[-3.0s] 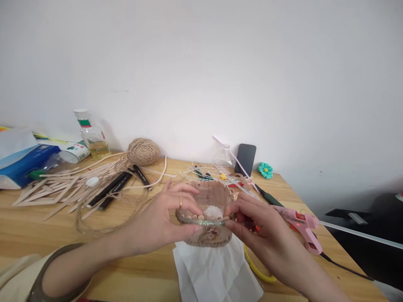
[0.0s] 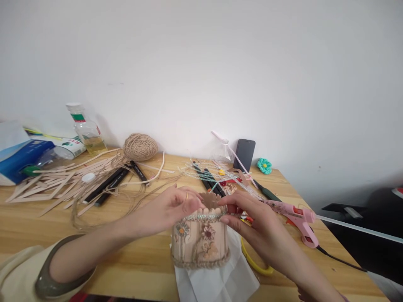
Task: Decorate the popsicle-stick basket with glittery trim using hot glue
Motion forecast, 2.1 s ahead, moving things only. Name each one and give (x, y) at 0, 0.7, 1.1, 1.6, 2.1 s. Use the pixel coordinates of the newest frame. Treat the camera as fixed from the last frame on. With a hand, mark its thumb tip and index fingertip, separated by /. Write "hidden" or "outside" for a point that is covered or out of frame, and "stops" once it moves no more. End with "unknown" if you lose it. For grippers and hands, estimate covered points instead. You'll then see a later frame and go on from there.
popsicle-stick basket: (200, 235) (195, 226) stops
left hand: (207, 202)/(209, 223) (193, 210)/(203, 211) (194, 216)/(201, 217) (193, 219)/(196, 219) (192, 220)/(199, 219)
right hand: (220, 214)/(217, 209) (218, 207)/(212, 200) (203, 210)/(206, 218) (206, 214)/(209, 221) (208, 213)/(211, 221)

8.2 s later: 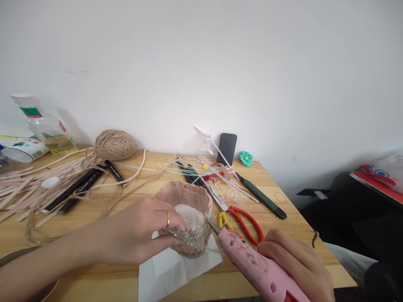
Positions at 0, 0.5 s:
right hand: (265, 247)/(259, 261) (265, 251)/(261, 269)

